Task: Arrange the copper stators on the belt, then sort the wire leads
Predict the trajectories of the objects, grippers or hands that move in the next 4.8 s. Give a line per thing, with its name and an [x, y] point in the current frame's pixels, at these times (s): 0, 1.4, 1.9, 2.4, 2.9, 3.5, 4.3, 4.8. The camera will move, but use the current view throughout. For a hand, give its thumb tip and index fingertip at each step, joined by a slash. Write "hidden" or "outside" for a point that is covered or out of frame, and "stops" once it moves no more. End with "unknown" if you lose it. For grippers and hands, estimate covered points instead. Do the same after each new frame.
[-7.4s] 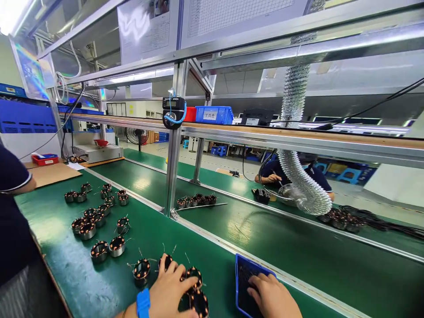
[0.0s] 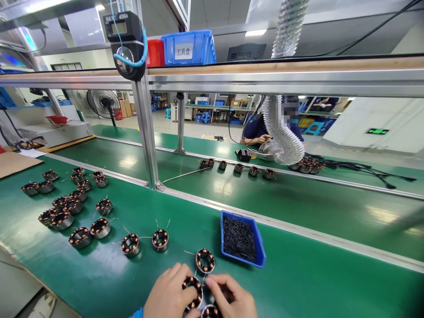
copper-wound ring stator: [131, 246] [131, 246] [131, 246] [131, 246] [131, 246] [131, 246] [131, 246] [150, 290]
copper-wound ring stator: [160, 239] [160, 239] [167, 252] [171, 254] [162, 253] [163, 254] [168, 243] [168, 243]
left hand: [198, 313]/[191, 300] [195, 299]/[192, 292] [170, 260]/[171, 258] [172, 259]/[171, 261] [162, 261]/[170, 254] [162, 262]/[170, 253] [132, 258]/[142, 240] [154, 300]/[152, 295]
right hand: [207, 279]/[204, 285] [243, 233]/[239, 228] [245, 223]/[241, 226] [196, 232]/[194, 239] [181, 234]/[179, 242] [173, 239]/[170, 249] [181, 222]/[182, 226] [166, 265]/[161, 270]

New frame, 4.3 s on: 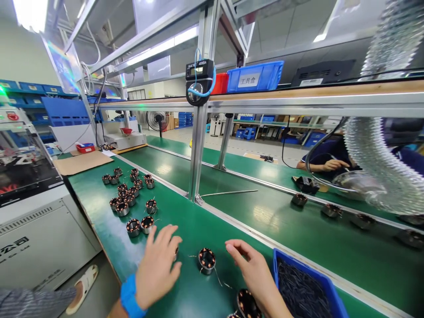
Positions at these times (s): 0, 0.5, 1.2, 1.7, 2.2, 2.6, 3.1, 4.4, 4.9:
copper-wound ring stator: [172, 254] [186, 301] stops
copper-wound ring stator: [148, 224] [148, 224] [148, 224] [148, 224] [150, 227] [178, 265] [172, 265] [173, 263] [171, 261]
left hand: [174, 260]/[184, 246] [188, 315]/[187, 307] [189, 317]/[189, 309] [187, 313]/[190, 304] [151, 227]/[152, 227] [178, 272]/[182, 277] [173, 283]/[174, 269] [177, 271]/[175, 269] [177, 271]/[173, 268]
right hand: [226, 242]/[225, 246] [206, 282]/[200, 286] [205, 293]/[196, 297] [205, 313]/[187, 309] [302, 275]/[299, 279] [275, 249]/[274, 256] [187, 251]/[183, 258] [186, 255]/[179, 253] [198, 260]/[183, 247]

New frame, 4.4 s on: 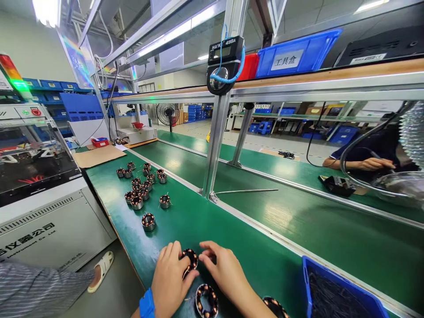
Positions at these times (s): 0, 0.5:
right hand: [202, 255]/[196, 251] [218, 261]/[201, 246]

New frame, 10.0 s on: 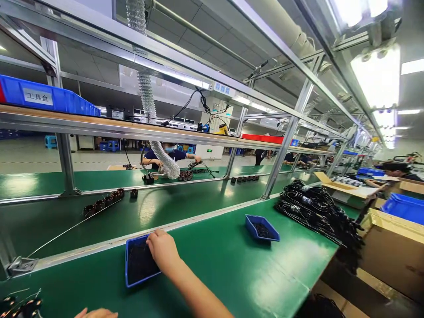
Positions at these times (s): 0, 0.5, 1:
right hand: [147, 242]/[151, 242] [144, 246]/[142, 245] outside

